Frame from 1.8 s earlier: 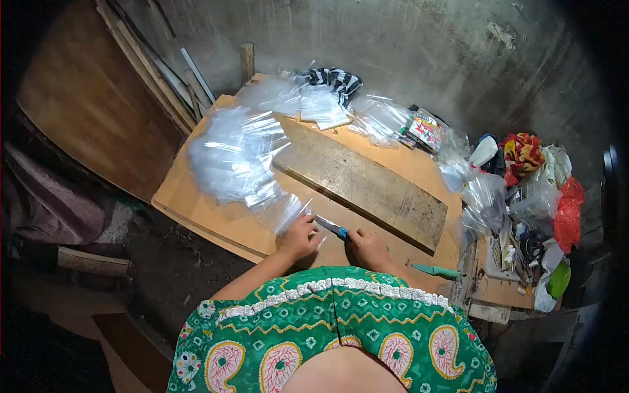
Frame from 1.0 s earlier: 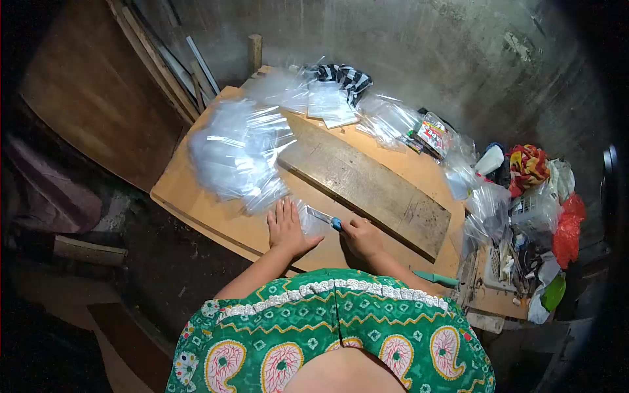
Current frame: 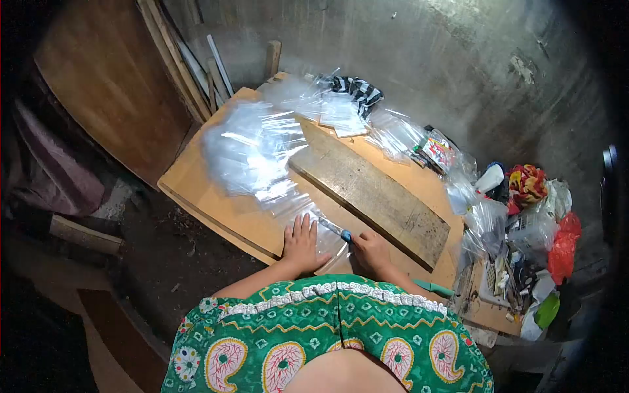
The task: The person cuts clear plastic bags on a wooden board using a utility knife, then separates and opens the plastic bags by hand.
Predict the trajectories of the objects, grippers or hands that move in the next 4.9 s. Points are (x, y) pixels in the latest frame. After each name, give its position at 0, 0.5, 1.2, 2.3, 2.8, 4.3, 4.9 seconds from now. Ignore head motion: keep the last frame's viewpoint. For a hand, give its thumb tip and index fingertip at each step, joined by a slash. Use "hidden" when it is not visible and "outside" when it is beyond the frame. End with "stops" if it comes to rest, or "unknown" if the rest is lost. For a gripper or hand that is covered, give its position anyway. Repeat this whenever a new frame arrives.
blue utility knife: (346, 236) (331, 215) (368, 196) (398, 129) (399, 139) (352, 227) (352, 237)
clear plastic bag: (313, 229) (310, 232) (261, 156) hidden hidden hidden hidden
clear plastic bag: hidden hidden hidden (361, 133) (334, 167) (272, 167) (290, 190)
left hand: (329, 253)/(311, 219) (332, 265)/(316, 230) (264, 175)/(266, 168) (313, 215)/(299, 179) (308, 175)/(301, 165) (291, 188)/(291, 186) (314, 223)/(311, 221)
right hand: (354, 244)/(353, 239) (338, 225)/(340, 221) (372, 206)/(372, 197) (387, 144)/(386, 134) (381, 143)/(384, 140) (353, 240)/(356, 223) (360, 250)/(357, 238)

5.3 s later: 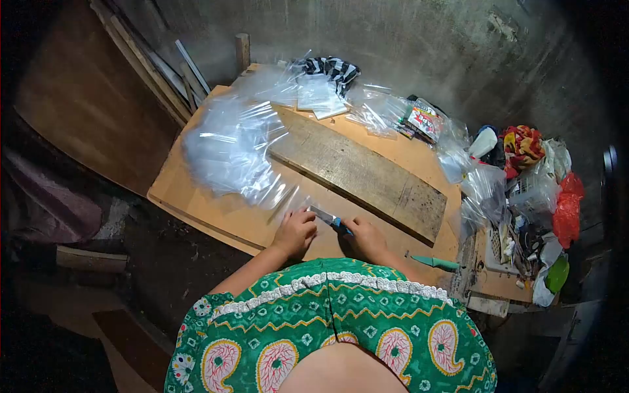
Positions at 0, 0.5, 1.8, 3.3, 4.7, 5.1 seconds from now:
blue utility knife: (337, 223) (337, 224) (332, 210) (382, 115) (354, 187) (345, 224)
clear plastic bag: (281, 201) (287, 206) (309, 222) (225, 152) hidden hidden
clear plastic bag: hidden hidden hidden (368, 111) (246, 90) (266, 172)
left hand: (315, 231)/(312, 228) (320, 231)/(290, 197) (320, 234)/(291, 202) (248, 180)/(236, 156) (233, 104)/(231, 106) (299, 199)/(301, 200)
right hand: (348, 235)/(345, 225) (348, 233)/(345, 226) (345, 218)/(338, 211) (386, 121)/(384, 121) (347, 200)/(353, 186) (353, 235)/(350, 221)

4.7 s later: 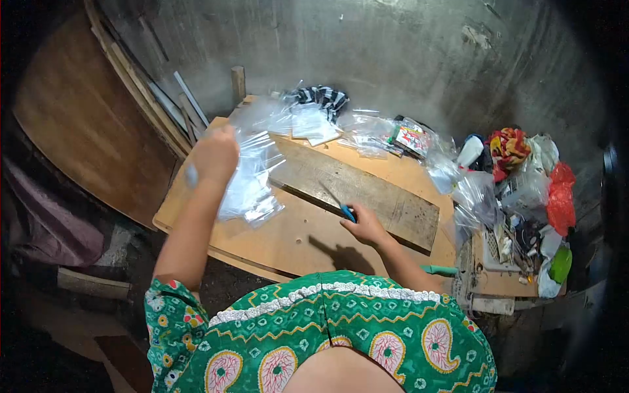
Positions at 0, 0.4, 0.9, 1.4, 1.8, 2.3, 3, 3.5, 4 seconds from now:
blue utility knife: (346, 210) (340, 245) (343, 242) (340, 240) (342, 241) (338, 235) (332, 231) (308, 218) (303, 217)
clear plastic bag: (241, 128) (264, 201) (272, 220) (284, 224) (290, 227) (292, 231) (308, 244) (297, 243) (302, 249)
left hand: (230, 142)/(228, 144) (296, 225)/(298, 226) (306, 235)/(301, 235) (320, 249)/(315, 246) (320, 248)/(297, 221) (323, 253)/(294, 222) (319, 250)/(300, 230) (325, 271)/(303, 241) (316, 272)/(311, 265)
right hand: (341, 222)/(346, 209) (349, 254)/(345, 242) (353, 253)/(348, 243) (352, 247)/(347, 240) (352, 249)/(349, 244) (348, 242)/(345, 238) (343, 237)/(337, 233) (317, 223)/(315, 220) (314, 221)/(310, 215)

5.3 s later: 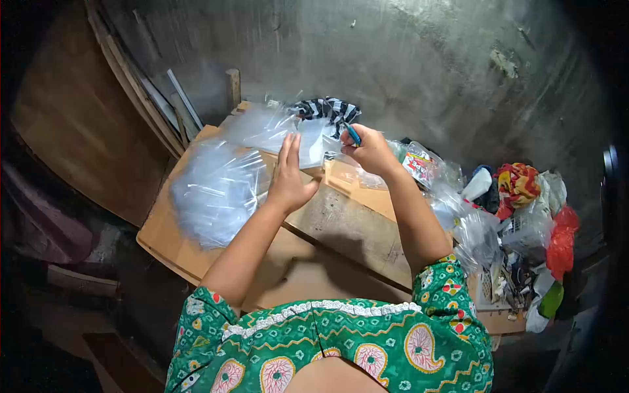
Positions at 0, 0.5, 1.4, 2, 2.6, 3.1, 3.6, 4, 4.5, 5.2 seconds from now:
blue utility knife: (353, 136) (368, 181) (391, 154) (381, 166) (426, 158) (366, 205) (328, 253) (326, 279) (315, 279) (316, 265)
clear plastic bag: (325, 155) (336, 192) (354, 169) hidden hidden hidden hidden hidden hidden hidden
clear plastic bag: hidden hidden hidden (365, 156) (393, 163) (342, 221) (167, 129) (222, 211) (245, 233) (254, 224)
left hand: (316, 180)/(296, 136) (316, 264)/(316, 238) (320, 284)/(318, 263) unknown
right hand: (346, 148)/(346, 140) (359, 188)/(363, 184) (385, 158)/(390, 151) (375, 174)/(386, 169) (413, 160)/(416, 161) (349, 212)/(352, 210) (323, 267)/(329, 249) (328, 290)/(328, 275) (321, 287)/(321, 278) (323, 277)/(322, 267)

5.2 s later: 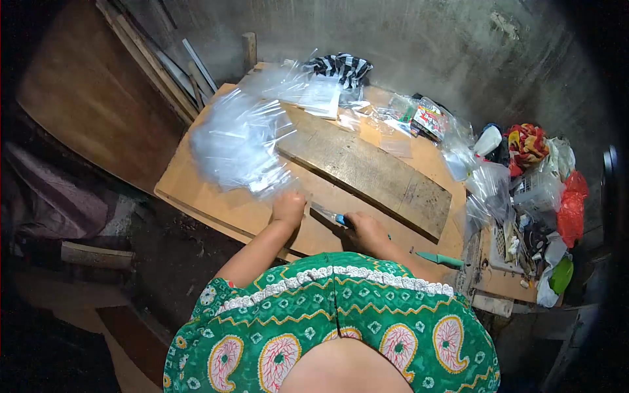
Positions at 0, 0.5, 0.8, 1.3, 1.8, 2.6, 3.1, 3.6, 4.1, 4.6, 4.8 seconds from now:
blue utility knife: (341, 219) (346, 219) (344, 218) (342, 217) (335, 213) (339, 204) (345, 208) (330, 193) (331, 194) (327, 178) (390, 145)
clear plastic bag: (271, 182) (276, 185) (278, 184) (286, 192) (288, 194) (302, 208) (310, 207) (312, 211) (319, 222) (311, 220) (247, 147)
left hand: (301, 208)/(299, 206) (306, 205)/(306, 203) (308, 203)/(307, 200) (323, 219)/(318, 218) (321, 217)/(295, 186) (348, 238)/(336, 218) (324, 228)/(299, 194) (333, 241)/(311, 203) (323, 218)/(305, 193) (303, 226)/(306, 217) (239, 156)/(240, 151)
right hand: (350, 232)/(348, 222) (351, 229)/(351, 220) (350, 229)/(351, 220) (350, 226)/(351, 220) (345, 221)/(343, 212) (346, 210)/(345, 204) (354, 214)/(352, 209) (339, 200)/(337, 193) (341, 200)/(337, 195) (341, 186)/(338, 177) (383, 151)/(389, 141)

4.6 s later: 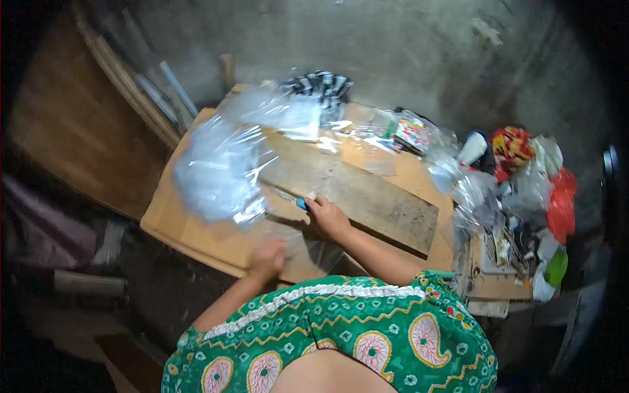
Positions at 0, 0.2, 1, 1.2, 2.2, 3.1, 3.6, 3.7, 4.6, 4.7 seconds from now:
blue utility knife: (302, 203) (365, 166) (352, 142) (341, 148) (334, 227) (332, 245) (325, 242) (327, 242) (300, 217) (302, 217)
clear plastic bag: (287, 246) (220, 177) hidden hidden hidden hidden hidden hidden hidden hidden
clear plastic bag: hidden hidden (317, 156) (292, 163) (244, 195) (267, 216) (276, 224) (276, 225) (277, 235) (280, 235)
left hand: (280, 252)/(282, 243) (212, 186)/(213, 181) (297, 191)/(282, 151) (281, 191)/(297, 167) (274, 210)/(274, 211) (292, 234)/(288, 235) (302, 248)/(296, 238) (302, 243)/(288, 221) (313, 260)/(288, 227) (317, 266)/(304, 241)
right hand: (315, 211)/(312, 202) (358, 173)/(364, 163) (344, 160)/(342, 156) (330, 160)/(329, 160) (335, 241)/(335, 222) (344, 258)/(339, 244) (338, 251)/(334, 244) (337, 250)/(333, 245) (311, 223)/(309, 220) (312, 224)/(310, 220)

